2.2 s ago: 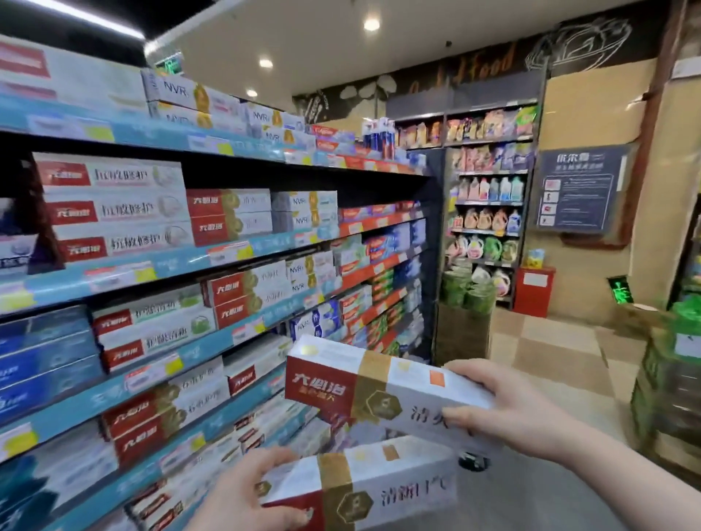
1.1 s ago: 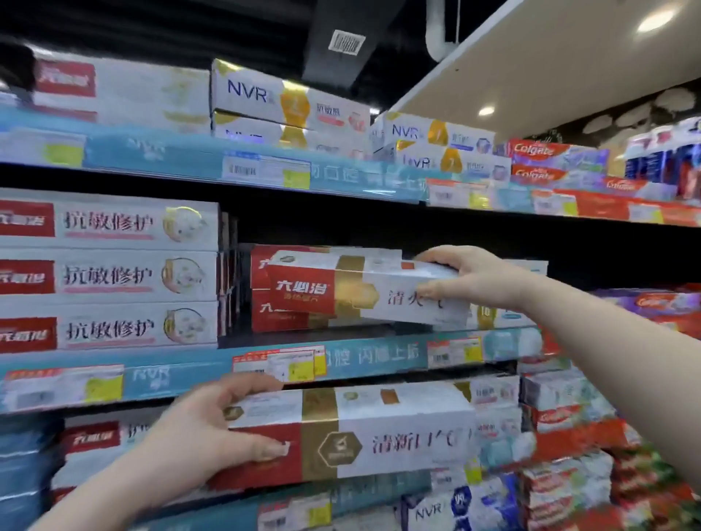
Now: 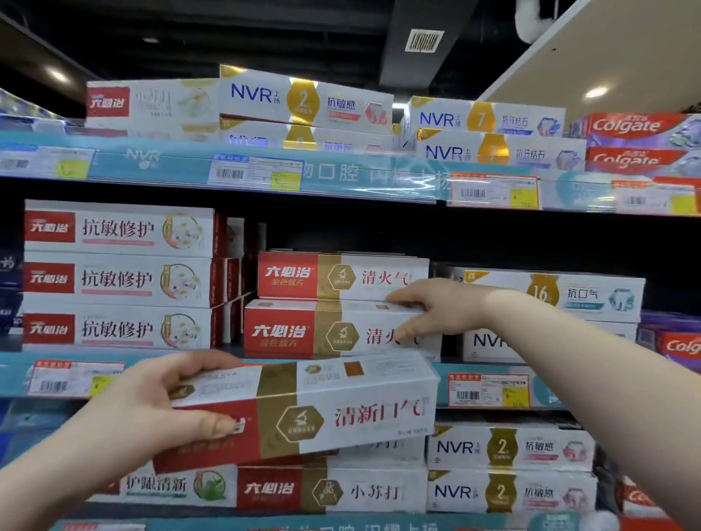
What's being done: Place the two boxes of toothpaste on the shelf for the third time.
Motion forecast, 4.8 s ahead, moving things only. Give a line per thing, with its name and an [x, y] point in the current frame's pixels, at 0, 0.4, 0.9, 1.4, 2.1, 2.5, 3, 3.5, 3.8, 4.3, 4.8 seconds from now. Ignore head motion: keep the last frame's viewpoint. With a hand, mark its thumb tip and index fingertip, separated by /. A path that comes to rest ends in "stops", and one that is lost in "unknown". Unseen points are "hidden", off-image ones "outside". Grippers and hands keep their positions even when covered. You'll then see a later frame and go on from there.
red, gold and white toothpaste box: [342, 330] [343, 334] [343, 334] [342, 333] [341, 326] [340, 320] [342, 320] [353, 323] [368, 338] hidden hidden
red, gold and white fresh-breath toothpaste box: [298, 411] [331, 271] [344, 281] [344, 280] [343, 277] [341, 276] [344, 275] [355, 279] [369, 288] hidden hidden
left hand: [222, 473]/[249, 364] [278, 294]/[287, 245] [302, 274]/[292, 243] [290, 333]/[274, 289] [291, 339]/[283, 296] [294, 331]/[279, 291] [292, 329]/[275, 286] [295, 326]/[271, 282] [182, 443]/[152, 402] unknown
right hand: [388, 331]/[381, 295] [475, 264]/[461, 242] [453, 301]/[449, 269] [415, 308]/[418, 304] [409, 323]/[409, 307] [406, 319]/[410, 302] [409, 322]/[416, 305] [390, 318]/[404, 259] [285, 431]/[271, 357] outside unknown

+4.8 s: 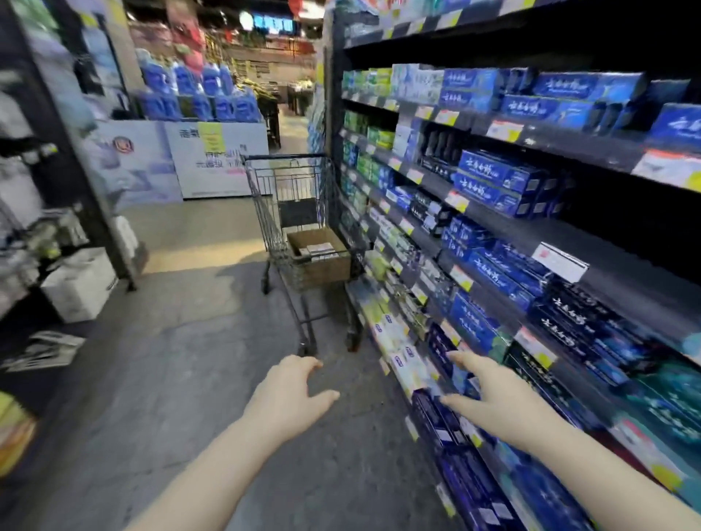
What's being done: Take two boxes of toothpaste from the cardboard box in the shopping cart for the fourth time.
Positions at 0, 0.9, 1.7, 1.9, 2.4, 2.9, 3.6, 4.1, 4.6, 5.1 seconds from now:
red, gold and white toothpaste box: hidden [308, 260] [308, 260] [308, 260] [308, 260] [304, 261] [325, 239] [330, 243] [327, 224] [325, 188]
red, gold and white toothpaste box: hidden [315, 258] [315, 258] [315, 258] [315, 258] [315, 258] [315, 258] [311, 274] [312, 253] [314, 212]
left hand: [338, 387]/[322, 361] [273, 248]/[265, 246] [284, 214]/[284, 214] [292, 213]/[292, 213] [302, 222]/[305, 222] [305, 231]/[309, 233] [306, 236]/[313, 237] [303, 253]/[313, 252] [303, 232]/[312, 231] [298, 189]/[307, 190]
right hand: [435, 390]/[441, 342] [305, 230]/[309, 220] [311, 219]/[320, 218] [314, 221]/[321, 220] [308, 247]/[314, 247] [305, 265]/[316, 262] [319, 242]/[328, 239] [325, 245]/[335, 243] [324, 225]/[334, 222] [318, 189]/[332, 185]

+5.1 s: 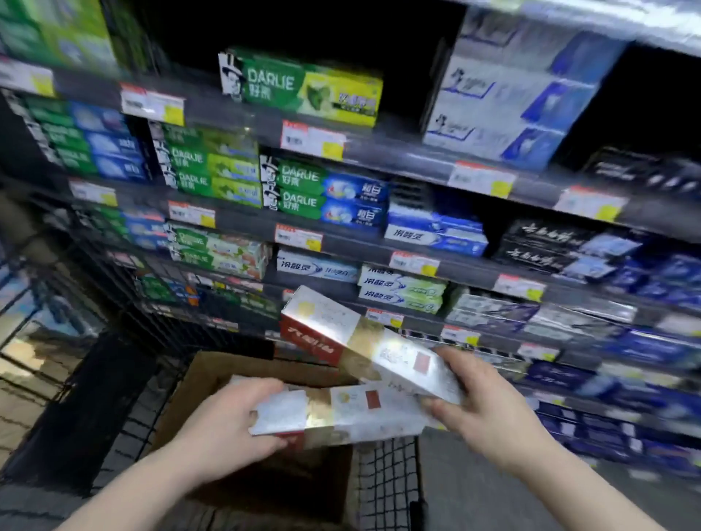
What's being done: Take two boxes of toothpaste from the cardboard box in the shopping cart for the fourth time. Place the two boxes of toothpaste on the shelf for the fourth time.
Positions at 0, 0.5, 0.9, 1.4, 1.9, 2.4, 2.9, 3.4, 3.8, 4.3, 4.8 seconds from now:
red, gold and white toothpaste box: [369, 348] outside hidden hidden hidden hidden outside outside outside outside outside
red, gold and white toothpaste box: [335, 415] outside outside outside outside outside outside outside outside outside outside
left hand: [293, 446]/[301, 404] outside unknown
right hand: [420, 393]/[424, 339] outside unknown

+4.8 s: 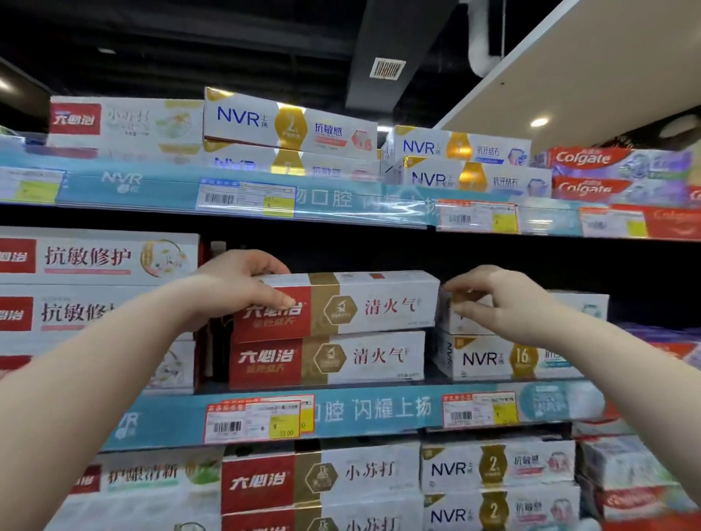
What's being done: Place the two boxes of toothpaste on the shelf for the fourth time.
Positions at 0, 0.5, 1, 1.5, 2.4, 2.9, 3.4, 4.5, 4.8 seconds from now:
red, gold and white toothpaste box: [328, 359] [328, 359] [328, 359] [329, 357] [330, 353] [341, 375] hidden hidden hidden
red, gold and white toothpaste box: [335, 303] [338, 304] [328, 306] [330, 304] [332, 304] [343, 324] hidden hidden hidden
left hand: [298, 303]/[296, 281] [290, 308]/[259, 251] [275, 352]/[265, 312] [273, 362]/[260, 307] [287, 352]/[265, 308] [77, 522]/[55, 479] unknown
right hand: [448, 303]/[437, 283] [420, 322]/[422, 303] [399, 358]/[396, 322] [396, 362]/[398, 309] [392, 357]/[393, 305] [225, 473]/[214, 392] unknown

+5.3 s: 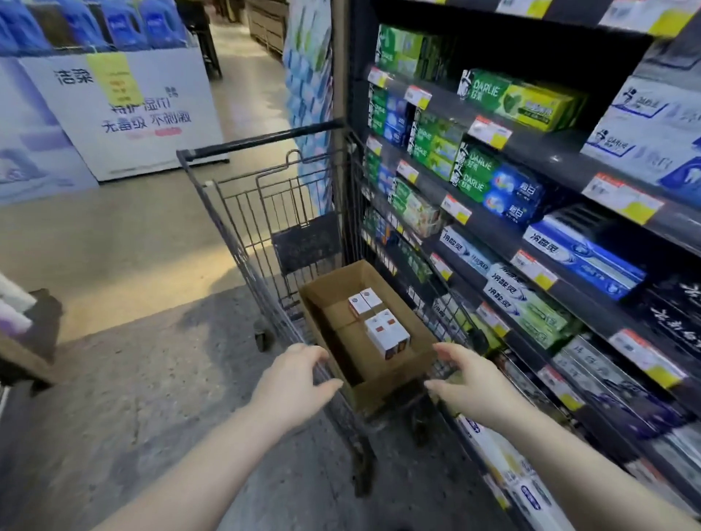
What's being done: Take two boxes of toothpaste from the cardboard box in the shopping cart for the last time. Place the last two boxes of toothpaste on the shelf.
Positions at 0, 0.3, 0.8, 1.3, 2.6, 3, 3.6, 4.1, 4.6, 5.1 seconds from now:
red, gold and white toothpaste box: [372, 325] [372, 325] [372, 325] [372, 320] [395, 304] [403, 286] [527, 308] hidden hidden hidden
red, gold and white toothpaste box: [386, 317] [386, 317] [386, 317] [386, 317] [373, 321] [367, 301] [442, 299] hidden hidden hidden
left hand: [344, 376]/[330, 352] [357, 319]/[347, 303] [364, 290]/[360, 282] [360, 297]/[366, 286] [358, 314]/[368, 301] [349, 291]/[362, 280] [405, 284]/[445, 258] unknown
right hand: [422, 377]/[429, 338] [418, 323]/[425, 303] [395, 314]/[403, 308] [371, 339]/[385, 324] [387, 310]/[409, 314] [398, 302]/[418, 293] [514, 347]/[567, 337] unknown

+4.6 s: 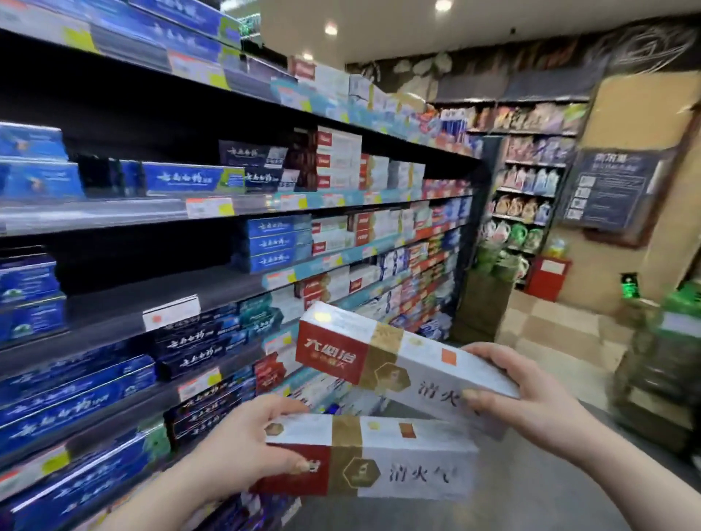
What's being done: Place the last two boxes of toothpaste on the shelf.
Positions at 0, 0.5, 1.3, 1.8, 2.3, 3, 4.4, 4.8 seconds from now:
red, gold and white toothpaste box: [402, 368] [448, 252] [445, 196] [422, 174] [393, 175] stops
red, gold and white toothpaste box: [361, 457] [411, 325] [412, 242] [399, 219] [403, 207] [409, 200] [381, 165] [378, 165]
left hand: [304, 456]/[311, 409] [384, 317]/[383, 294] [403, 243]/[391, 231] [392, 219]/[381, 208] [406, 212]/[382, 206] [415, 206]/[386, 202] [378, 178]/[366, 163] [372, 183]/[365, 164]
right hand: [462, 398]/[456, 354] [475, 276]/[476, 260] [449, 206]/[449, 194] [427, 178]/[427, 169] [395, 175]/[390, 166] [391, 180]/[383, 169] [398, 176]/[394, 166] [395, 179]/[391, 172]

